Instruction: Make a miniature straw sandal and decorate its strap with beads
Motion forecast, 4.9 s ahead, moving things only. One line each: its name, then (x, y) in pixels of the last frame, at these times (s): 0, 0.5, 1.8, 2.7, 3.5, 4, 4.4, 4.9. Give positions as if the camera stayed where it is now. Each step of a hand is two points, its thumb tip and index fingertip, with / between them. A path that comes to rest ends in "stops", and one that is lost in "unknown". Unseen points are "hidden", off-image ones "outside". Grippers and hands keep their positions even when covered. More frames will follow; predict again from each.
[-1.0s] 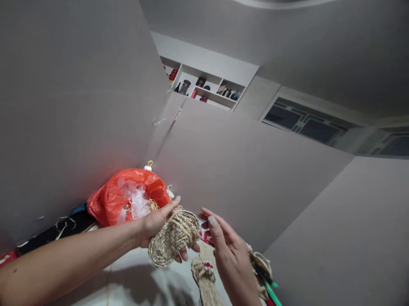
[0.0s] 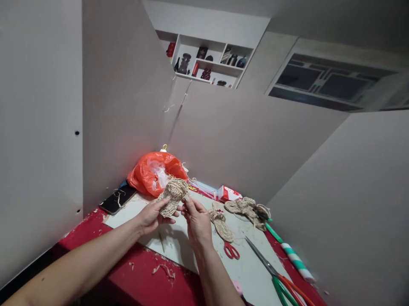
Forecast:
plain woven straw sandal: (173, 196) (170, 202) (170, 203) (165, 204) (171, 208) (169, 212) (176, 218) (176, 220)
left hand: (172, 197)/(178, 201) (174, 209)/(175, 205) (181, 212)/(178, 209) (172, 206)/(173, 202) (180, 214)/(179, 209) (178, 216)/(177, 212) (184, 223)/(184, 221) (185, 224)/(185, 224)
right hand: (187, 197)/(184, 198) (182, 203)/(182, 203) (177, 206)/(178, 204) (174, 206)/(172, 203) (176, 211)/(175, 209) (211, 211)/(212, 207) (222, 219)/(224, 217) (222, 215)/(223, 213)

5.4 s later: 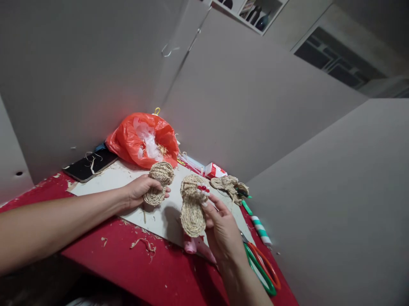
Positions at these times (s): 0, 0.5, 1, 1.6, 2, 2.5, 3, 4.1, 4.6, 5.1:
plain woven straw sandal: (158, 183) (156, 181) (158, 181) (159, 185) (160, 186) (161, 186) (162, 185) (160, 189) (164, 195) (166, 198)
straw sandal with red and white beads: (194, 205) (177, 205) (178, 203) (191, 195) (196, 189) stops
left hand: (163, 191)/(168, 183) (161, 190)/(164, 183) (161, 193)/(167, 184) (165, 197)/(168, 188) (165, 199)/(169, 191) (168, 203)/(167, 201) (164, 203)/(170, 194) (165, 174)/(171, 181) (164, 170)/(182, 194) (166, 173)/(182, 198)
right hand: (202, 201)/(205, 193) (185, 207)/(188, 197) (186, 208)/(190, 201) (197, 194)/(204, 191) (196, 188)/(201, 180) (167, 193)/(160, 187) (169, 197)/(161, 189) (170, 203)/(166, 188) (193, 192)/(186, 192) (190, 195)/(186, 195)

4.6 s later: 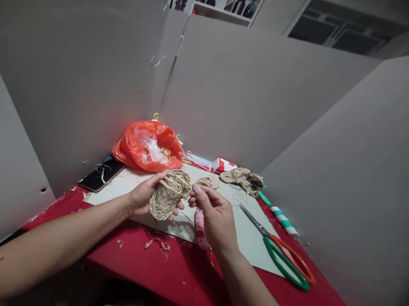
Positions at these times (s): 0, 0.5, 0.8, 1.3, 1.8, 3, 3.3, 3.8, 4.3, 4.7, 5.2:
plain woven straw sandal: (169, 195) (172, 197) (172, 197) (172, 197) (172, 195) (175, 197) (177, 194) (176, 196) (177, 196) (180, 194) (177, 196)
left hand: (167, 172)/(187, 192) (169, 174)/(188, 195) (170, 172)/(188, 195) (171, 174)/(187, 197) (180, 198)/(183, 195) (182, 199)/(181, 191) (170, 202)/(178, 190) (181, 204)/(180, 201) (180, 206)/(175, 207) (183, 209)/(179, 209) (181, 202)/(184, 197)
right hand: (196, 189)/(190, 190) (193, 191)/(191, 192) (190, 196)/(189, 192) (187, 197)/(188, 202) (188, 201)/(188, 198) (185, 198)/(187, 199) (184, 202)/(186, 203) (180, 205)/(178, 205) stops

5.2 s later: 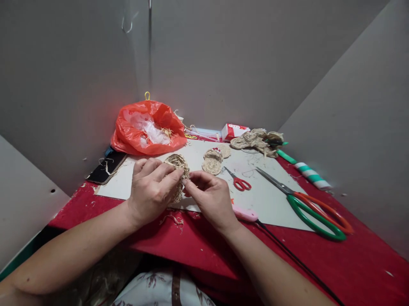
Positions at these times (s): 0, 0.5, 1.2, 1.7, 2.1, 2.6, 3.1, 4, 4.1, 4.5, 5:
plain woven straw sandal: (178, 173) (177, 172) (178, 181) (175, 179) (176, 182) (178, 182) (184, 174) (183, 180) stops
left hand: (182, 178)/(184, 172) (181, 179)/(182, 173) (176, 177)/(177, 178) (175, 169)/(171, 162) (176, 168)/(175, 165) (176, 165)/(172, 161) (167, 167)/(173, 158) (172, 171)/(177, 169) (170, 172)/(175, 171) (181, 182)/(179, 175) (179, 182)/(174, 183)
right hand: (184, 181)/(184, 183) (183, 183)/(183, 183) (181, 185)/(180, 187) (184, 180)/(182, 178) (185, 179)/(185, 174) (186, 179)/(182, 168) (194, 171)/(192, 165) (190, 173)/(189, 168) stops

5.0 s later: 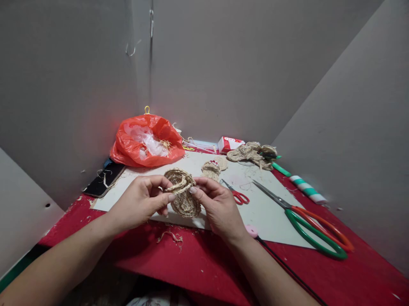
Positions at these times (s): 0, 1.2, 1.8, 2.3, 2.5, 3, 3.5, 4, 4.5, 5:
plain woven straw sandal: (183, 194) (185, 194) (182, 183) (180, 178) (183, 174) (183, 180) (183, 183) (183, 183) (184, 181) (185, 180)
small paper cup: hidden hidden hidden (178, 126) (178, 126) (178, 126) (176, 129) (190, 127) (201, 146) (202, 148)
left hand: (178, 197)/(173, 198) (180, 194)/(177, 201) (179, 177)/(173, 177) (183, 169)/(177, 171) (186, 166)/(179, 170) (182, 169)/(178, 171) (183, 173)/(180, 175) (183, 173)/(180, 175) (183, 171)/(180, 174) (184, 169)/(181, 173)
right hand: (190, 188)/(190, 183) (191, 188)/(190, 183) (196, 187)/(192, 173) (255, 143)/(258, 156) (252, 132)/(258, 150) (204, 135)/(205, 135) (177, 138)/(177, 136) (193, 131)/(194, 129) (206, 152)/(207, 153) (201, 149)/(201, 149)

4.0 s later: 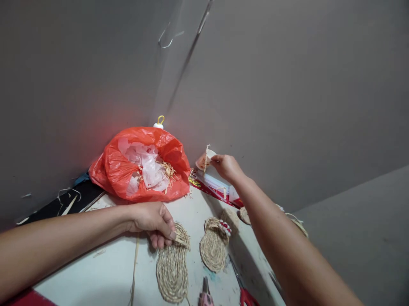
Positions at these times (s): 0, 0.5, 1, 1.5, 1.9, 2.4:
small paper cup: (205, 161) (213, 197) (212, 196) (210, 195) (211, 195) (215, 196)
right hand: (206, 164)/(208, 160) (216, 203)/(217, 202) (210, 194)/(209, 191) (206, 193)/(206, 190) (211, 187)/(211, 186) (210, 217)/(209, 216)

